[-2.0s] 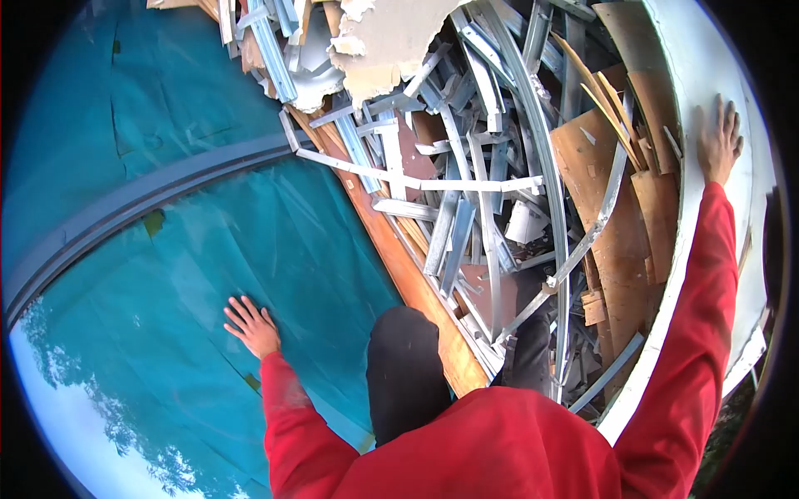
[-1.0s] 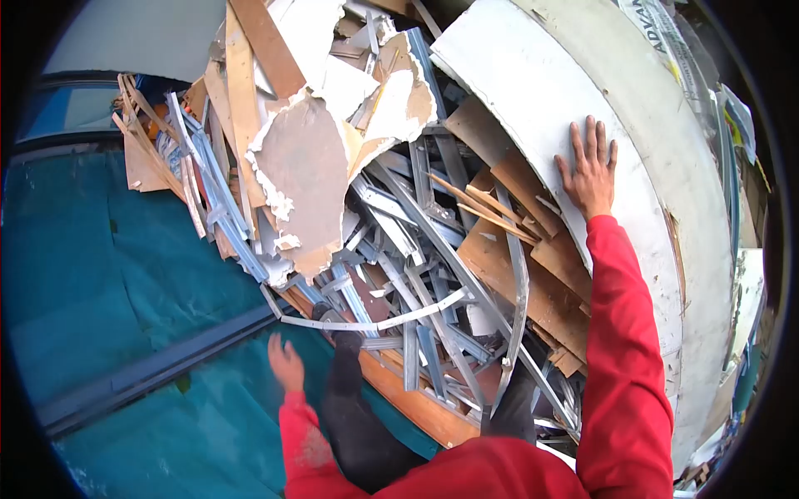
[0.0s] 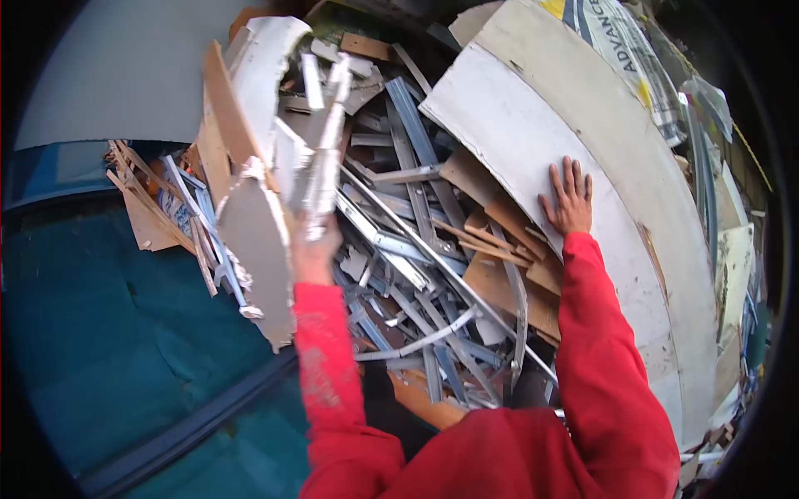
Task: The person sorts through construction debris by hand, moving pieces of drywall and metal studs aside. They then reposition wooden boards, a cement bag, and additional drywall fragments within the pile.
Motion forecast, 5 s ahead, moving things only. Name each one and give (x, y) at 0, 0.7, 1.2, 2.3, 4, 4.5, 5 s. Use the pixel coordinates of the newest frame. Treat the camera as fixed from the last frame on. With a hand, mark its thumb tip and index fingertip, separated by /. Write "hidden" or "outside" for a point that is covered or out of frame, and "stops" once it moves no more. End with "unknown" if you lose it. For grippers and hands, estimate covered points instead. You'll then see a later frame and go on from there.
large broken drywall sheet: (312, 150) (221, 182) (210, 184) (212, 186) hidden (244, 228) (243, 224)
long thin metal strip with hooked end: (437, 262) (437, 262) (437, 262) (437, 262) (437, 262) (435, 237) (411, 282)
left hand: (327, 212)/(314, 211) (161, 215)/(187, 206) (143, 172)/(162, 174) (147, 149)/(124, 163) unknown

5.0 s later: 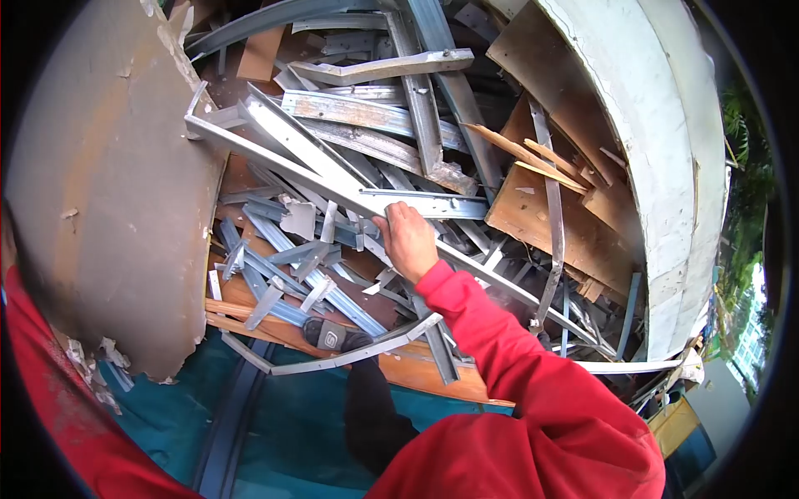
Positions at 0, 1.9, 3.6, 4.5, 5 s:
large broken drywall sheet: (119, 200) hidden (132, 213) (113, 221) (109, 213)
long thin metal strip with hooked end: (406, 231) hidden (392, 321) (336, 312) (336, 312)
bent blue and silver metal stud: (375, 200) (375, 200) (375, 200) (386, 179) (382, 252)

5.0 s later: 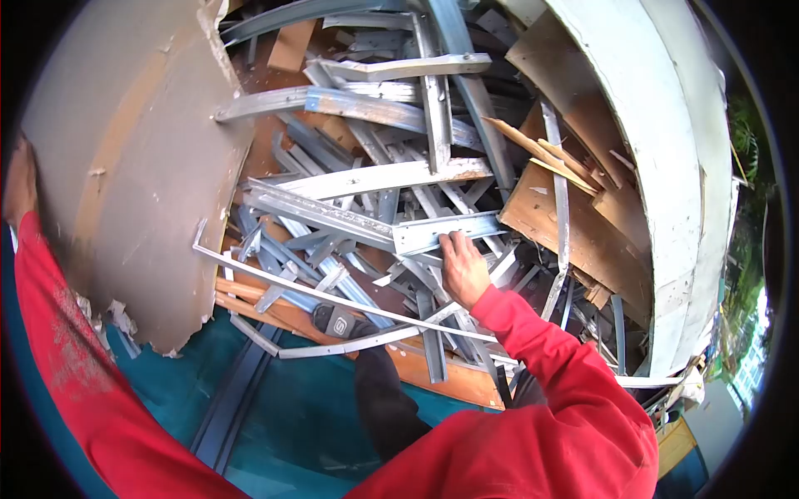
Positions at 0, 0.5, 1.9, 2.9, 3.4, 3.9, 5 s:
large broken drywall sheet: (137, 175) (146, 171) (112, 160) (116, 132) (135, 138) (135, 138) (133, 145)
bent blue and silver metal stud: (399, 237) (370, 306) (319, 289) (302, 230) (315, 216) (345, 218) hidden
blue metal stud with crosspiece: (472, 87) (472, 87) (472, 87) (472, 87) (472, 87) (466, 98) (355, 170)
right hand: (447, 266)/(443, 241) (397, 319)/(390, 282) (388, 355)/(371, 333) (358, 243)/(357, 194) (326, 253)/(335, 212) (461, 183)/(485, 149) (403, 173)/(420, 149)

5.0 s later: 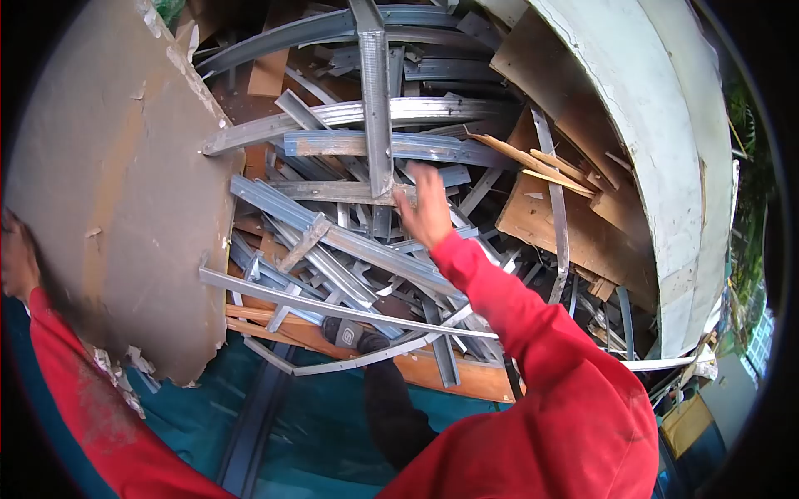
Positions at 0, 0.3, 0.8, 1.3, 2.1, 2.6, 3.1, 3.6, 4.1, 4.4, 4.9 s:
large broken drywall sheet: (125, 200) (127, 196) (118, 198) (113, 193) (118, 191) (119, 191) (117, 191) (114, 200) (114, 201) (113, 198) (116, 178)
blue metal stud with crosspiece: (337, 237) (337, 237) (337, 237) (337, 237) (337, 237) (337, 237) (337, 237) (337, 237) (337, 237) (337, 237) (393, 229)
long bent silver metal channel: (376, 100) (374, 92) (391, 90) (403, 87) (410, 118) (402, 120) (415, 160) (401, 217) (326, 277) (320, 315) (314, 314)
right hand: (394, 197)/(409, 171) (362, 133)/(397, 115) (396, 153)/(425, 125) (417, 172)/(444, 144) (414, 145)/(413, 142) (418, 161)/(419, 162) (470, 279)/(473, 268) (464, 343)/(459, 331) (437, 341)/(434, 336) (446, 353)/(443, 343) (351, 250)/(358, 230)

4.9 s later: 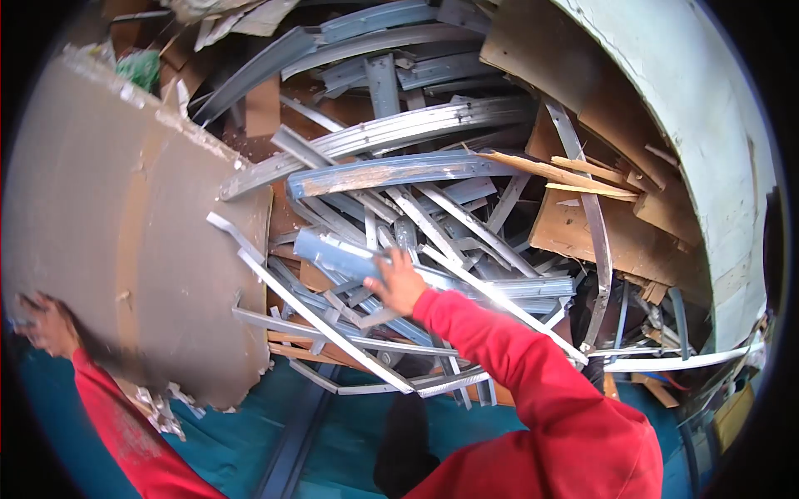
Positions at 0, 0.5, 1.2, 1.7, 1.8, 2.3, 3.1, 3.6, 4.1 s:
large broken drywall sheet: (137, 243) (138, 235) (145, 247) (139, 254) (142, 256) (134, 262) (147, 232) (144, 232) (138, 227)
blue metal stud with crosspiece: (399, 272) (444, 311) (402, 308) stops
wide ribbed silver metal stud: (381, 133) (381, 133) (377, 137) (373, 136) (374, 137) (369, 140) (297, 62) (322, 183) (361, 299)
right hand: (368, 288)/(377, 263) (381, 351)/(370, 327) (356, 150)/(351, 113) (371, 155)/(362, 124) (372, 155)/(366, 126) (376, 154)/(368, 125) (336, 92)/(326, 42) (314, 209)/(285, 182) (299, 378)/(279, 377)

